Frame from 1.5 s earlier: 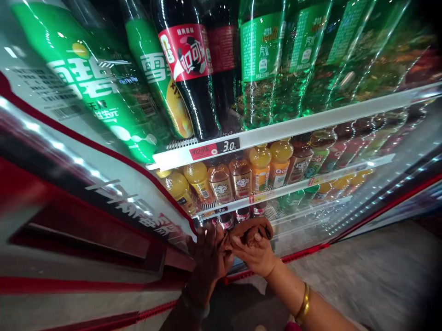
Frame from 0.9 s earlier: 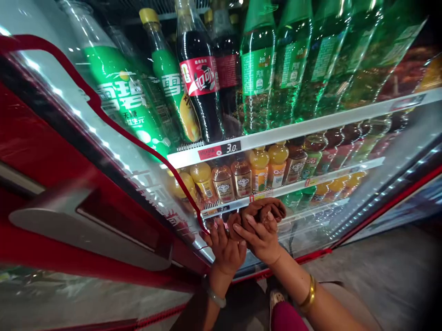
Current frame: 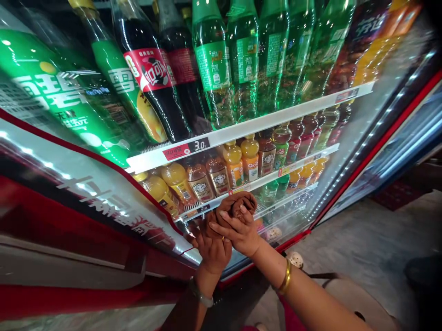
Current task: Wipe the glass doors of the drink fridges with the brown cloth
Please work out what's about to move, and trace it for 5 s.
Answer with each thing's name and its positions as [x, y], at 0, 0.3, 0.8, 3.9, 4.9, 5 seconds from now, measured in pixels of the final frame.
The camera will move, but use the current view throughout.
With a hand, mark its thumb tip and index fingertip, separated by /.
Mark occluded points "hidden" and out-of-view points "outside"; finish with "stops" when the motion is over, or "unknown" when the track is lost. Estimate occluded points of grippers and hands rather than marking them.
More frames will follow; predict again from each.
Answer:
brown cloth: [233, 210] [232, 209] [230, 210] [280, 197] [318, 187] [321, 184]
left hand: [222, 237]/[217, 223] [224, 234]/[213, 219] [223, 235]/[214, 220] [284, 219]/[274, 207] [301, 196]/[297, 187] [301, 196]/[296, 186]
right hand: [222, 231]/[210, 227] [222, 229]/[211, 223] [221, 230]/[210, 224] [280, 216]/[274, 220] [320, 195]/[315, 198] [322, 192]/[318, 196]

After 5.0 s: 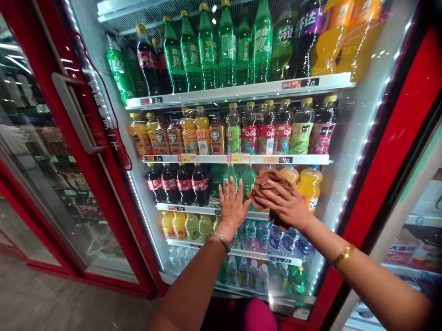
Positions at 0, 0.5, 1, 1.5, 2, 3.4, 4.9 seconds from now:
brown cloth: [272, 189] [282, 196] [298, 192] [307, 201] [301, 202] [292, 205] [285, 182]
left hand: [248, 198]/[240, 180] [257, 209]/[250, 192] [257, 209]/[251, 191] [258, 208]/[252, 193] [260, 209]/[255, 192] [309, 260]/[305, 227] [291, 199]/[293, 196]
right hand: [274, 204]/[259, 200] [283, 212]/[269, 206] [291, 209]/[280, 203] [297, 218]/[288, 213] [295, 220]/[285, 214] unknown

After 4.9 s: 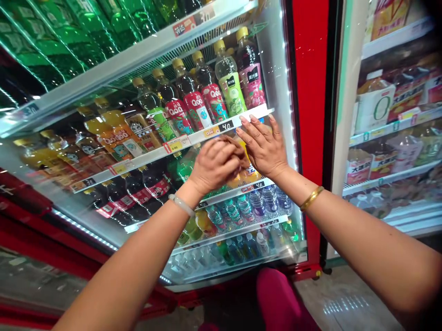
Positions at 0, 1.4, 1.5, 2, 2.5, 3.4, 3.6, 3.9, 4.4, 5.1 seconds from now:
brown cloth: [227, 153] [220, 140] [207, 127] [225, 144] [225, 146] [195, 149] [207, 168] [194, 169] [188, 173] [193, 165]
left hand: [239, 169]/[240, 164] [232, 156]/[234, 147] [227, 144]/[223, 132] [235, 158]/[235, 146] [235, 161]/[237, 151] [206, 162]/[205, 151] [217, 179]/[222, 173] [201, 181]/[206, 175] [196, 186]/[198, 181] [205, 170]/[198, 161]
right hand: [247, 145]/[234, 130] [249, 142]/[243, 121] [249, 142]/[243, 121] [249, 144]/[244, 122] [249, 144]/[243, 121] [248, 146]/[245, 123] [229, 151]/[219, 128] [210, 156]/[193, 136] [210, 157]/[197, 138] [209, 158]/[198, 139]

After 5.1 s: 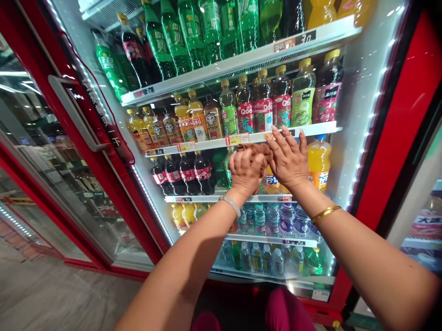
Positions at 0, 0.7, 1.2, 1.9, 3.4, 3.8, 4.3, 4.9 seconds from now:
brown cloth: [251, 157] [243, 159] [230, 158] [225, 156] [199, 156] [217, 173] [203, 167] [195, 174]
left hand: [259, 165]/[258, 155] [247, 170]/[249, 162] [234, 171]/[237, 163] [230, 163]/[227, 152] [209, 163]/[204, 154] [219, 182]/[225, 178] [209, 175]/[204, 166] [198, 180]/[194, 171]
right hand: [269, 154]/[266, 136] [268, 155]/[264, 135] [248, 161]/[244, 141] [248, 161]/[244, 140] [241, 162]/[241, 145] [230, 170]/[223, 155] [225, 174]/[222, 157] [225, 175]/[221, 158]

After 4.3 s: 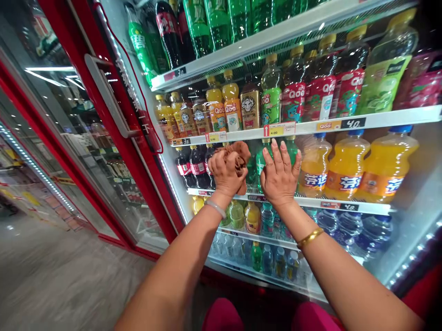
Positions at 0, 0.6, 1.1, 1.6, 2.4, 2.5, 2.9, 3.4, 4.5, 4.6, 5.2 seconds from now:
brown cloth: [235, 160] [225, 168] [212, 168] [193, 164] [194, 178] [194, 171] [212, 195] [225, 206] [268, 207] [266, 210] [299, 224]
left hand: [241, 169]/[237, 159] [228, 174]/[225, 164] [213, 175]/[212, 166] [198, 166]/[189, 158] [182, 193]/[176, 178] [183, 195]/[177, 179] [207, 214]/[198, 194] [217, 221]/[209, 201] [261, 228]/[247, 205] [264, 226]/[248, 204] [284, 230]/[270, 206]
right hand: [263, 170]/[264, 149] [263, 171]/[262, 150] [225, 168]/[219, 150] [207, 184]/[198, 168] [187, 190]/[185, 186] [188, 186]/[184, 182] [210, 204]/[202, 200] [226, 214]/[215, 208] [267, 220]/[257, 214] [269, 223]/[258, 217] [300, 232]/[289, 225]

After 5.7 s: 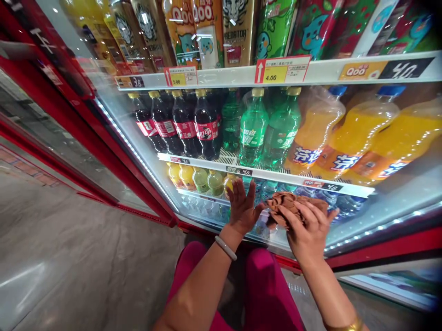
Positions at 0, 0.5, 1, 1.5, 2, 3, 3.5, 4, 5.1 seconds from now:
brown cloth: [291, 208] [314, 215] [330, 217] [358, 223] [370, 228] outside outside hidden hidden
left hand: [265, 203]/[251, 183] [268, 203]/[251, 183] [278, 207]/[267, 187] [301, 221]/[314, 200] [321, 233]/[337, 210] [328, 261]/[350, 234] outside unknown
right hand: [287, 213]/[279, 206] [302, 216]/[301, 210] [317, 218]/[318, 209] [348, 225]/[359, 216] [358, 229]/[365, 222] [432, 207]/outside outside unknown

